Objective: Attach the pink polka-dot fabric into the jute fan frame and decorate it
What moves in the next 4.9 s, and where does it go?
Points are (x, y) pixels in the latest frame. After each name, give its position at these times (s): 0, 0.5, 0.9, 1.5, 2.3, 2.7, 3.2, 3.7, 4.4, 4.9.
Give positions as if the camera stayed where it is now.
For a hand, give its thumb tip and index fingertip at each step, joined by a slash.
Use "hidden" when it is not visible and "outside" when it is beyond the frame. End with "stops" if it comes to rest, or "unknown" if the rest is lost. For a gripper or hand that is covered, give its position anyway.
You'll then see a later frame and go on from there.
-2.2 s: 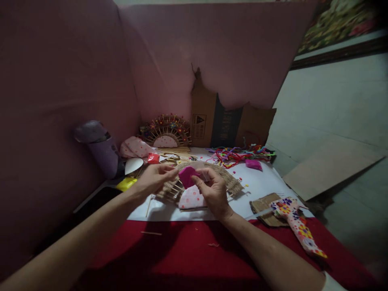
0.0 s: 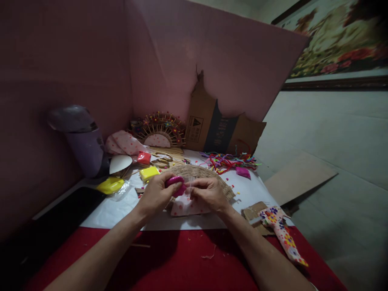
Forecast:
left hand: (182, 183)/(182, 185) (182, 184)/(183, 187) (181, 179)/(178, 180) (181, 179)/(178, 178) (181, 178)/(178, 179) (180, 177)/(178, 179) (180, 178)/(177, 178) (179, 176)/(176, 177) (180, 177)/(177, 177) (183, 186)/(182, 189)
right hand: (186, 189)/(185, 189) (184, 190)/(185, 191) (193, 178)/(195, 182) (195, 176)/(195, 180) (207, 167)/(201, 170) (197, 176)/(196, 173) (193, 178)/(189, 181) (190, 186)/(182, 177) (199, 172)/(196, 174) (201, 171)/(203, 169)

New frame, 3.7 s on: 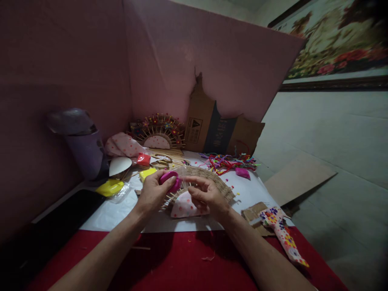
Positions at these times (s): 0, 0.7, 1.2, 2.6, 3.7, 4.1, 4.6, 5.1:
magenta clay in clear wrapper: (172, 180) (171, 182) (179, 190) (183, 199) (195, 217) (196, 210) stops
left hand: (178, 177)/(176, 178) (180, 179)/(176, 179) (183, 187)/(182, 190) (189, 197)/(188, 200) (195, 220)/(196, 224) (196, 216)/(200, 212) (197, 215)/(200, 209) (197, 213)/(199, 211)
right hand: (189, 188)/(182, 179) (199, 173)/(196, 175) (201, 173)/(203, 170) (203, 171)/(205, 169) (143, 184)/(143, 184) (139, 189)/(135, 195) (136, 197)/(136, 199) (142, 195)/(138, 201)

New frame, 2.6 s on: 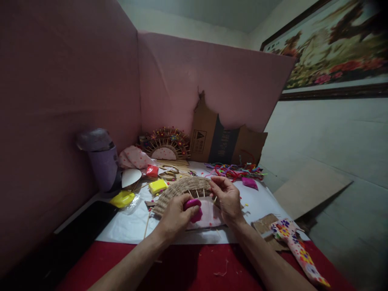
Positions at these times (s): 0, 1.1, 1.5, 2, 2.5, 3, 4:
magenta clay in clear wrapper: (193, 209) (205, 229) (204, 222) (204, 225) (204, 225) (204, 223) (185, 198)
left hand: (199, 208)/(197, 211) (206, 232)/(207, 235) (206, 228)/(210, 223) (207, 227)/(210, 220) (207, 224)/(209, 222) (207, 227)/(208, 229) (191, 196)/(188, 199)
right hand: (211, 181)/(213, 180) (156, 195)/(156, 195) (151, 200)/(147, 206) (148, 208)/(148, 210) (153, 205)/(150, 211) (155, 201)/(148, 207) (226, 225)/(226, 221)

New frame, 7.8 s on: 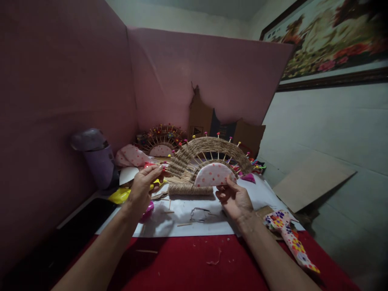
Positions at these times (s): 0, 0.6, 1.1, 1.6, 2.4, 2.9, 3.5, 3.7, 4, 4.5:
jute fan with pink polka-dot fabric: (210, 162) (207, 164) (206, 165) (205, 165) stops
left hand: (165, 167)/(165, 171) (161, 169)/(162, 172) (160, 171)/(162, 173) (160, 176)/(157, 178) (157, 174)/(155, 176) (156, 175)/(152, 178) (155, 174)/(150, 179) (155, 174)/(150, 178) (155, 173)/(152, 177) (153, 173)/(154, 175)
right hand: (226, 177)/(227, 179) (222, 179)/(224, 180) (222, 178)/(224, 181) (217, 181)/(217, 180) (212, 186)/(212, 185) (212, 186)/(212, 185) (211, 187)/(211, 186) (211, 188)/(211, 186) (211, 188)/(211, 185) (212, 185)/(212, 183)

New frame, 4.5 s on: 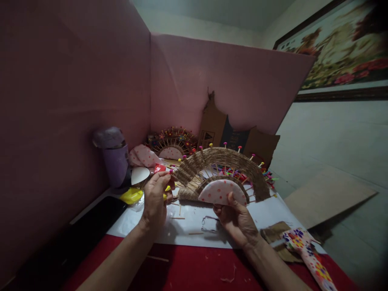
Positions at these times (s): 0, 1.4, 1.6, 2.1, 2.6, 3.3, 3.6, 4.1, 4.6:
jute fan with pink polka-dot fabric: (221, 175) (219, 178) (219, 178) (224, 175) (225, 175) (227, 174) (230, 173) stops
left hand: (171, 175)/(171, 177) (178, 176)/(176, 174) (179, 177)/(176, 175) (177, 174)/(174, 173) (177, 174)/(173, 173) (179, 174)/(177, 180) (177, 173)/(175, 180) (177, 175)/(174, 177) (173, 175)/(173, 178)
right hand: (229, 193)/(228, 191) (234, 190)/(231, 190) (233, 191)/(230, 190) (236, 190)/(235, 189) (236, 191)/(236, 189) (237, 190)/(235, 190) (238, 191)/(237, 190) (235, 194)/(236, 192) (234, 194)/(236, 192)

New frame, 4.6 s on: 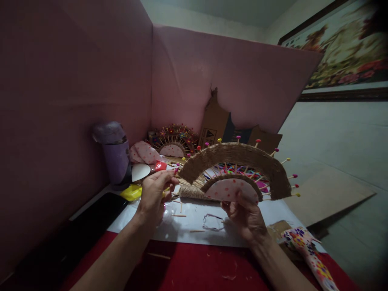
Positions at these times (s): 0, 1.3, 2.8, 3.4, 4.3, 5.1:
jute fan with pink polka-dot fabric: (233, 171) (230, 172) (230, 172) (226, 174) (225, 174) (229, 172)

